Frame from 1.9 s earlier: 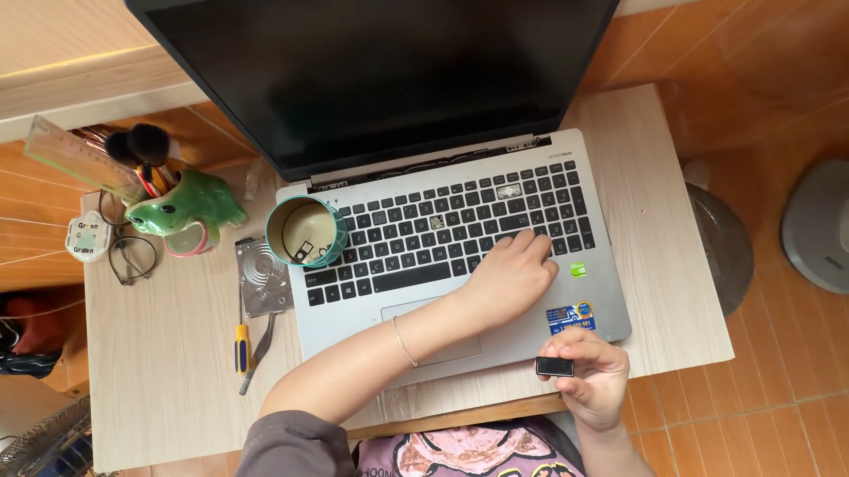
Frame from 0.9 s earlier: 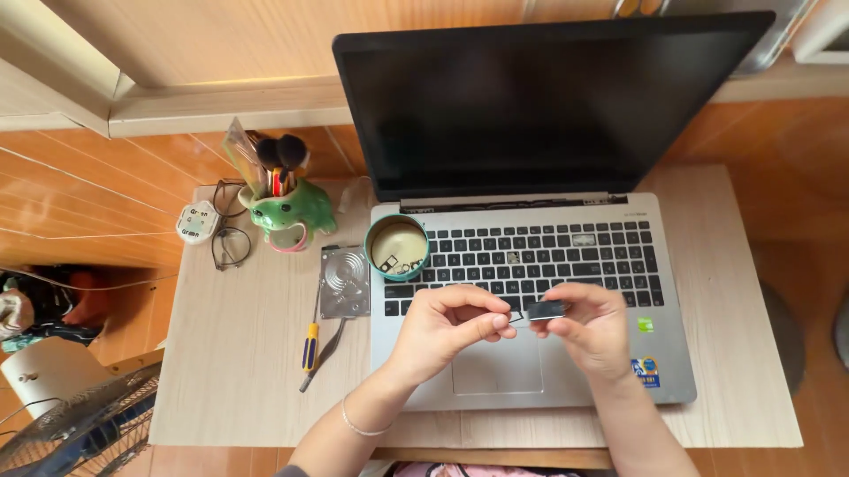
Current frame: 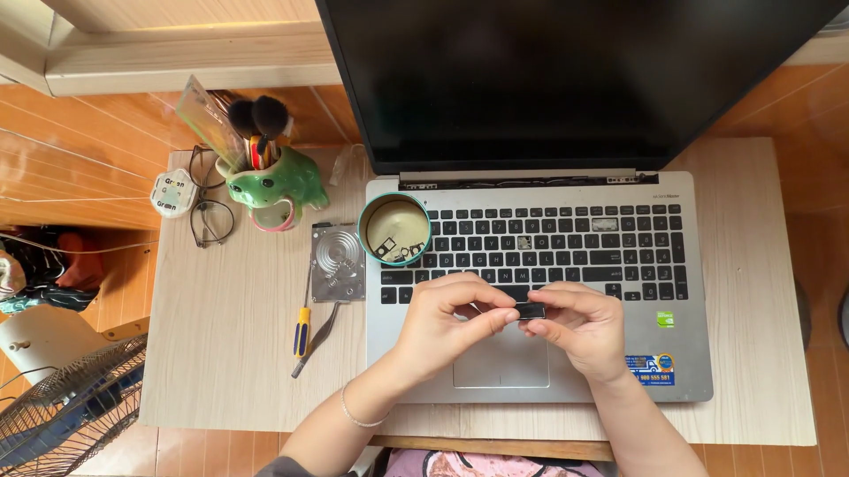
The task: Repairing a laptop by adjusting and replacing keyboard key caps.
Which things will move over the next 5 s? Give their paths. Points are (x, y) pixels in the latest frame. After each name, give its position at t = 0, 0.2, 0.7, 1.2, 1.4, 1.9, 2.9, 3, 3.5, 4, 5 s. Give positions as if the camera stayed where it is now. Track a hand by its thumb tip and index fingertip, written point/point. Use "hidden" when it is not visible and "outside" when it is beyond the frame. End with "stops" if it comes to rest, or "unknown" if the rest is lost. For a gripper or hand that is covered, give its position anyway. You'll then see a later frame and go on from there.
black rectangular key cap: (528, 310) (529, 312) (530, 314) (565, 325) (589, 316) (584, 318) (567, 292) (569, 293) (565, 302) (567, 310) (567, 294)
left hand: (509, 315)/(509, 305) (511, 317)/(512, 308) (512, 321)/(516, 313) (535, 337)/(550, 321) (556, 337)/(562, 322) (555, 336)/(546, 311) (563, 316)/(564, 286) (561, 315)/(564, 285) (560, 309)/(562, 279) (560, 315)/(562, 300) (558, 296)/(556, 288)
right hand: (534, 325)/(533, 297) (533, 327)/(531, 299) (533, 330)/(532, 301) (575, 340)/(568, 304) (603, 336)/(595, 292) (593, 337)/(587, 291) (582, 290)/(571, 289) (582, 292)/(571, 291) (582, 310)/(574, 296) (581, 316)/(572, 309) (584, 303)/(575, 303)

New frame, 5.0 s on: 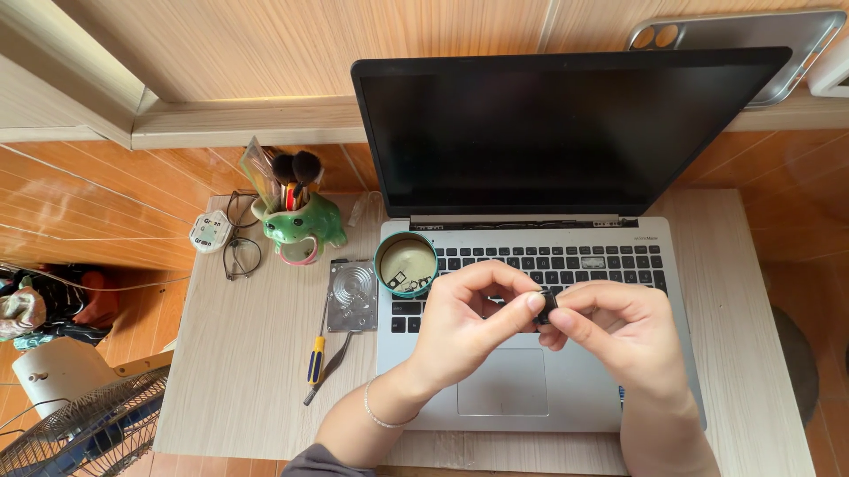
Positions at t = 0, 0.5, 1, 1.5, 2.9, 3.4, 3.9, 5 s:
left hand: (535, 304)/(534, 299) (533, 302)/(531, 297) (527, 302)/(521, 296) (532, 301)/(531, 298) (533, 302)/(530, 297) (524, 297)/(527, 309) (516, 295)/(521, 299) (531, 326)/(532, 301)
right hand: (561, 316)/(554, 317) (551, 321)/(550, 329) (551, 312)/(538, 314) (549, 312)/(545, 320) (538, 314)/(544, 322) (553, 323)/(551, 336) (547, 333)/(551, 286) (549, 333)/(555, 296)

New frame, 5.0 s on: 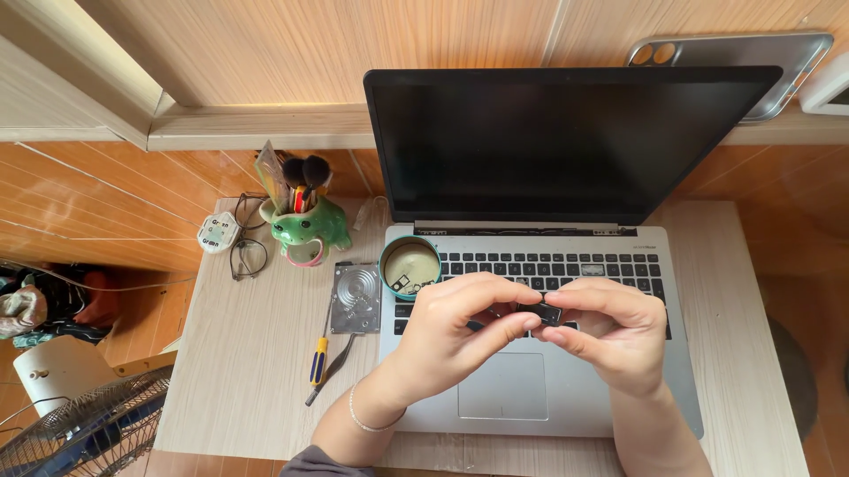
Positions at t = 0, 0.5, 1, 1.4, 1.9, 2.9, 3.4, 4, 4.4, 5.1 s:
black rectangular key cap: (543, 314) (545, 326) (545, 327) (537, 336) (542, 338) (540, 334) (538, 337) (539, 334) (547, 324) (565, 321)
left hand: (533, 323)/(534, 299) (534, 341)/(529, 315) (529, 337)/(520, 320) (516, 335)/(509, 321) (517, 370)/(528, 339) (500, 360)/(521, 334) (506, 366)/(522, 340) (509, 355)/(524, 329) (524, 344)/(528, 320) (546, 339)/(546, 327)
right hand: (550, 333)/(556, 297) (551, 344)/(549, 310) (551, 344)/(550, 309) (550, 349)/(548, 318) (552, 356)/(550, 317) (549, 354)/(549, 317) (549, 355)/(545, 317) (548, 355)/(542, 316) (549, 338)/(546, 315) (579, 328)/(578, 311)

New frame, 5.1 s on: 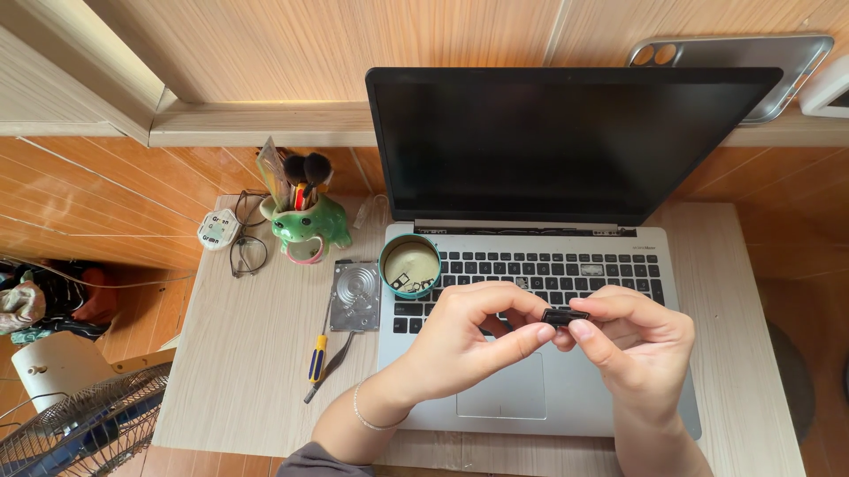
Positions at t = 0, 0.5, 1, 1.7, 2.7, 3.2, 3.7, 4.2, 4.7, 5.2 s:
black rectangular key cap: (565, 317) (563, 313) (571, 298) (557, 323) (555, 325) (558, 319) (559, 330) (553, 334) stops
left hand: (546, 334)/(546, 322) (548, 325)/(541, 324) (539, 310)/(552, 278) (541, 333)/(541, 314) (545, 338)/(539, 317) (525, 342)/(523, 327) (515, 334)/(523, 316) (515, 336)/(518, 325) (522, 361)/(539, 332) (516, 356)/(536, 334)
right hand: (579, 325)/(578, 307) (578, 319)/(577, 306) (589, 305)/(589, 290) (560, 338)/(560, 302) (552, 334)/(558, 302) (573, 333)/(567, 300) (583, 345)/(570, 310) (572, 351)/(565, 316) (563, 355)/(564, 318) (559, 358)/(567, 324)

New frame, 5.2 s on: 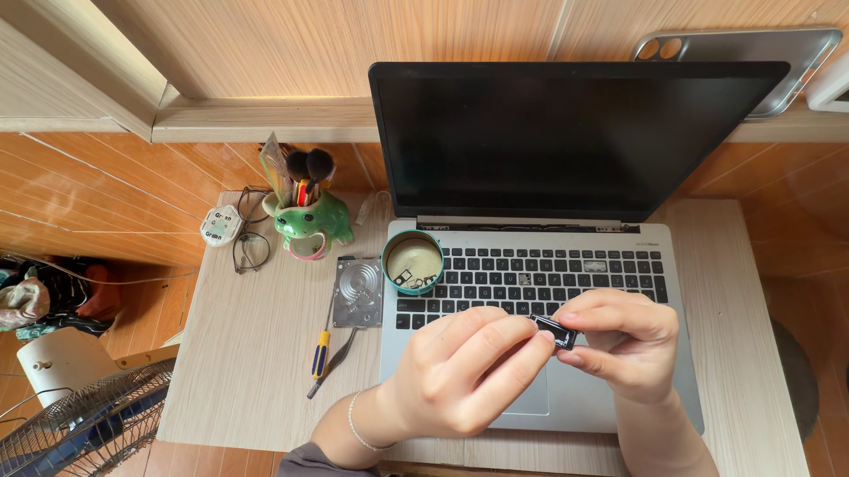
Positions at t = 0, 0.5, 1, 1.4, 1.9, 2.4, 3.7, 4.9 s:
black rectangular key cap: (557, 333) (558, 333) (555, 336) (551, 330) (558, 316) (543, 323) (544, 300) (530, 299)
left hand: (518, 354)/(539, 332) (519, 357)/(540, 330) (513, 359)/(539, 334) (513, 345)/(535, 331) (529, 327)/(530, 303) (533, 322)/(533, 313) (532, 308)/(525, 306) (528, 307)/(509, 315)
right hand: (562, 355)/(570, 320) (562, 353)/(572, 320) (559, 354)/(567, 321) (559, 354)/(564, 318) (575, 326)/(576, 311) (569, 327)/(559, 313) (563, 312)/(549, 292) (544, 319)/(536, 307)

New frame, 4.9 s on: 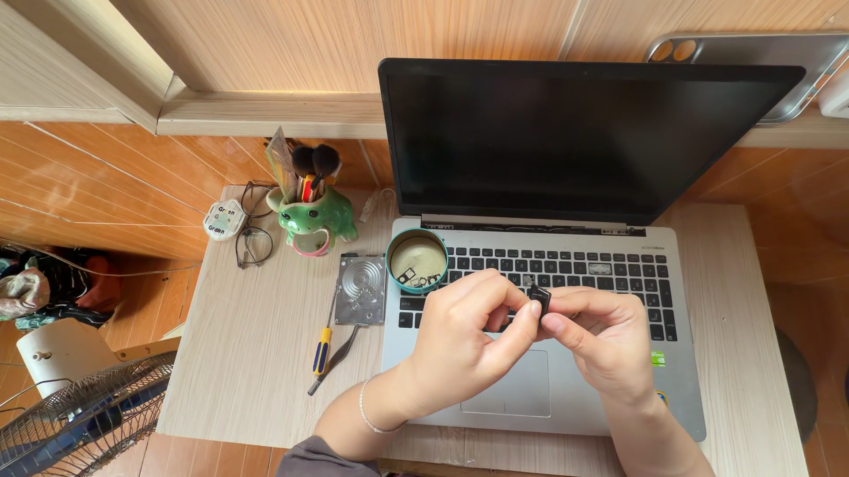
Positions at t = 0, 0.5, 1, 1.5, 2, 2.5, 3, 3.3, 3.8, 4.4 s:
black rectangular key cap: (539, 299) (550, 310) (554, 312) (561, 302) (553, 295) (571, 284) (572, 310) (580, 322) (583, 333) (579, 342)
left hand: (537, 307)/(518, 314) (540, 319)/(523, 309) (547, 316)/(541, 311) (556, 305)/(545, 303) (552, 293)/(542, 291) (560, 304)/(560, 287) (556, 324)/(557, 304) (562, 339)/(570, 307) (564, 342)/(576, 317) (558, 344)/(575, 324)
right hand: (551, 320)/(543, 307) (562, 322)/(563, 316) (561, 324)/(561, 321) (562, 312)/(560, 312) (557, 304)/(555, 301) (574, 300)/(573, 302) (586, 314)/(586, 307) (593, 323)/(592, 321) (593, 333)/(586, 335) (593, 343)/(590, 349)

